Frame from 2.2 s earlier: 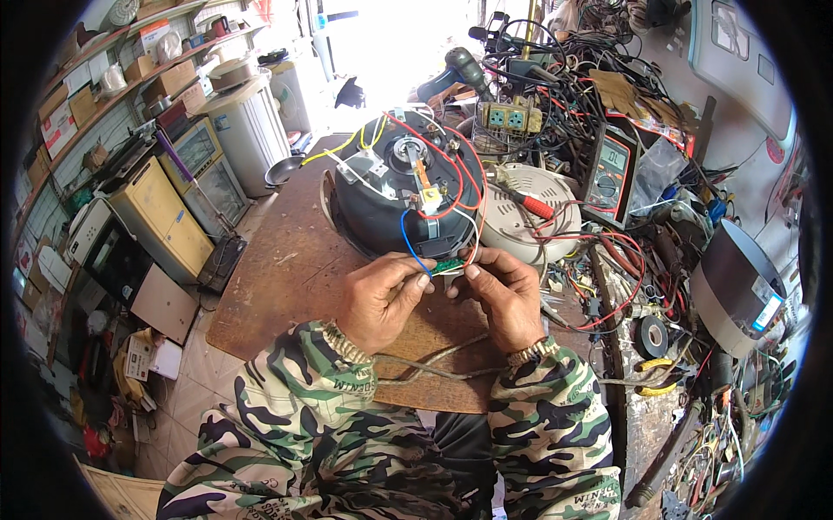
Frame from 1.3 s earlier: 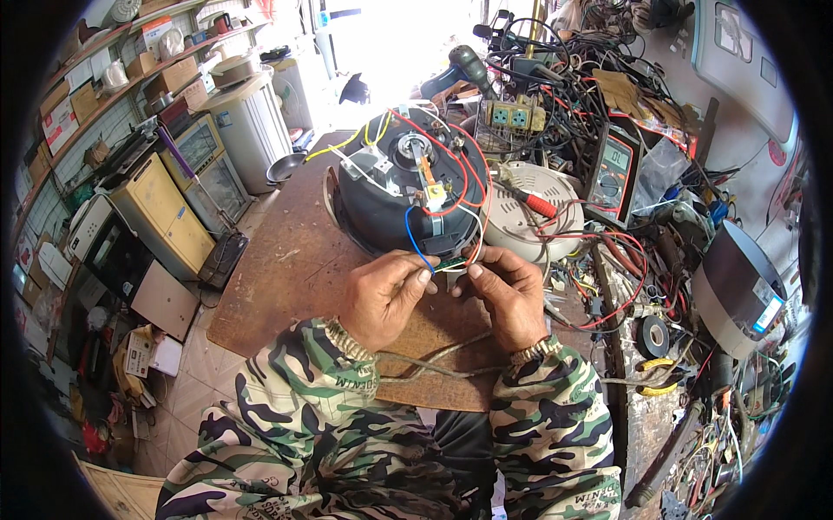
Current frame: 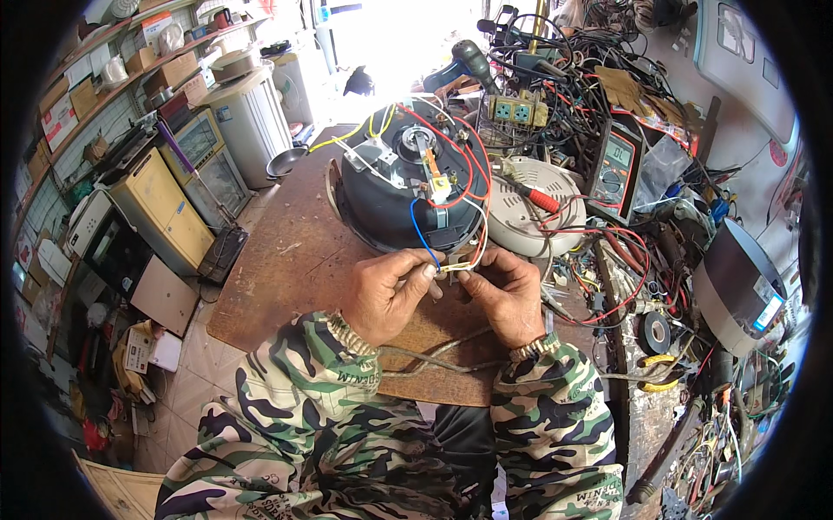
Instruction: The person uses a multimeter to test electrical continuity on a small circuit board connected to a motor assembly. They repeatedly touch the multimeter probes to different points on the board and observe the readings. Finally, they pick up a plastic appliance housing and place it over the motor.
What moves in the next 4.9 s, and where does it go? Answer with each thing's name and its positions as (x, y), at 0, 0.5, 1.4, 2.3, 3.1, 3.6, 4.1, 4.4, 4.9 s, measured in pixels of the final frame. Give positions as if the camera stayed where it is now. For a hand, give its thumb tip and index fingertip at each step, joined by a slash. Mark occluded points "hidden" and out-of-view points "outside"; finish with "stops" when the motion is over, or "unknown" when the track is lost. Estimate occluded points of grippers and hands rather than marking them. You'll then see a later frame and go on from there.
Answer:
right hand: (462, 275)/(462, 266) (460, 281)/(462, 247) (465, 278)/(462, 252) (462, 281)/(463, 246) (464, 279)/(463, 245) (465, 275)/(463, 246) (467, 275)/(463, 247) (469, 274)/(465, 249) (471, 272)/(464, 267)

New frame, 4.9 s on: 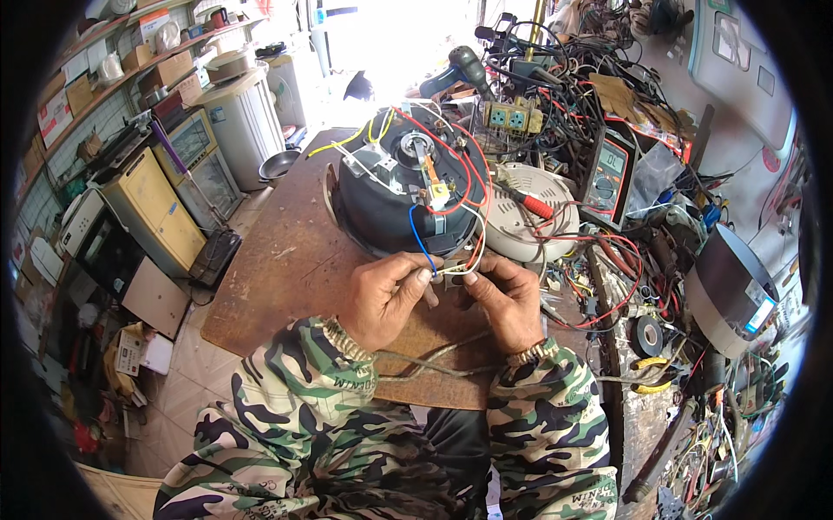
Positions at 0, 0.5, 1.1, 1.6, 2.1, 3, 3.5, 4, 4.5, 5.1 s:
small wired circuit board: (450, 270) (448, 282) stops
left hand: (427, 273)/(436, 265) (444, 292)/(442, 275) (438, 276)/(440, 279) (437, 275)/(441, 277) (439, 275)/(437, 282) (424, 260)/(437, 281) (423, 259)/(436, 280) (423, 259)/(435, 280) (430, 261)/(435, 279) (431, 304)/(437, 287)
right hand: (468, 277)/(461, 272) (468, 287)/(463, 292) (459, 291)/(456, 296) (460, 289)/(455, 296) (459, 289)/(456, 297) (462, 289)/(459, 296) (462, 289)/(457, 296) (461, 289)/(456, 295) (464, 289)/(459, 292) (464, 285)/(459, 289)

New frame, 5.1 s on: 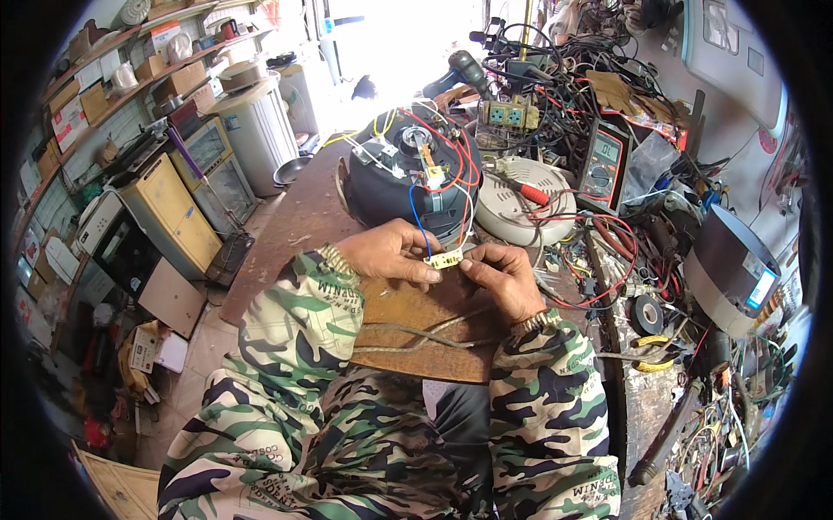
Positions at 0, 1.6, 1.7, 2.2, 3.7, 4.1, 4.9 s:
left hand: (433, 282)/(439, 269) (437, 245)/(438, 267) stops

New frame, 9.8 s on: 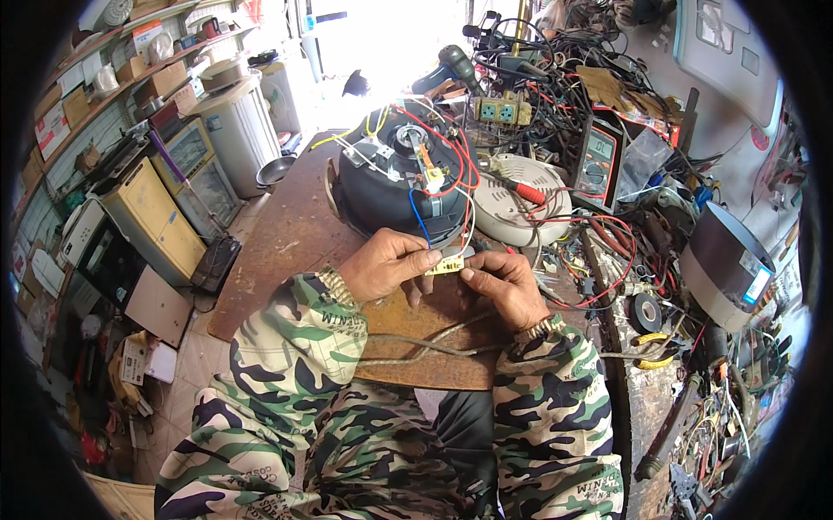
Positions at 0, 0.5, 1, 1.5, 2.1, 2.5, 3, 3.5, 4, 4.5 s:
pair of multimeter probes with red and black leads: (549, 296) (549, 296) (549, 296) (549, 296) (549, 296) (549, 296) (549, 296) (546, 284) (573, 256) (459, 304)
left hand: (438, 257)/(438, 276) (436, 258)/(436, 277) (440, 258)/(433, 281) (438, 258)/(434, 279) (438, 258)/(433, 280) (435, 259)/(435, 277) (432, 267)/(431, 275) (447, 279)/(445, 282) (456, 327)/(452, 325) (452, 318)/(449, 329)
right hand: (466, 274)/(457, 278) (464, 275)/(456, 278) (465, 273)/(457, 275) (465, 273)/(456, 277) (464, 274)/(456, 276) (458, 276)/(452, 274) (462, 271)/(457, 273) (556, 280)/(566, 269) (600, 269)/(599, 268) (488, 314)/(480, 286)

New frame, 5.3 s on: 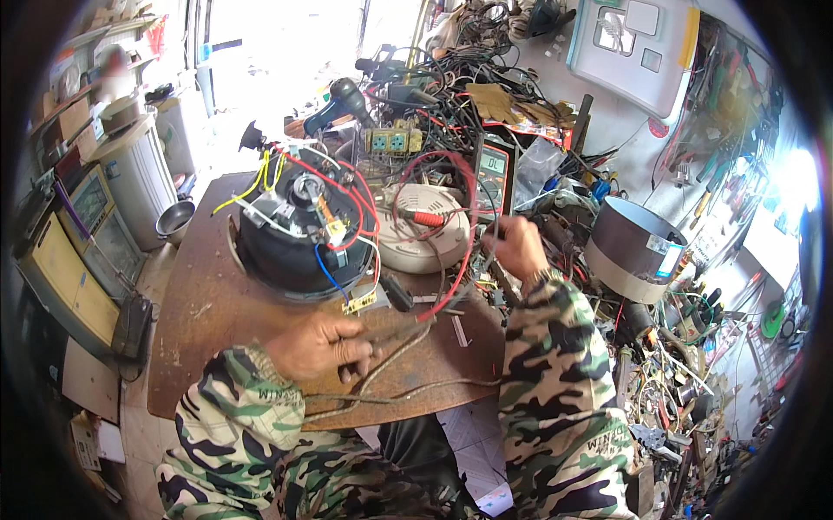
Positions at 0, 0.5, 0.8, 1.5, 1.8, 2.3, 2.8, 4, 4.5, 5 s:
pair of multimeter probes with red and black leads: (387, 331) (381, 386) (379, 391) (377, 394) (377, 390) (391, 323) (435, 330) (447, 313) (432, 308) (427, 309)
left hand: (371, 351)/(377, 359) (371, 391)/(369, 399) (362, 396)/(366, 399) (365, 395)/(368, 400) (361, 394)/(364, 401) (367, 346)/(382, 352) (371, 349)/(372, 344) (356, 302)/(371, 300) stops
right hand: (484, 238)/(489, 234) (488, 200)/(493, 193) (488, 196)/(495, 192) (487, 190)/(496, 192) (483, 193)/(492, 194) (471, 316)/(473, 283) (442, 300)/(436, 317) (429, 315)/(424, 319) (411, 301)/(403, 298) (408, 300)/(394, 297)

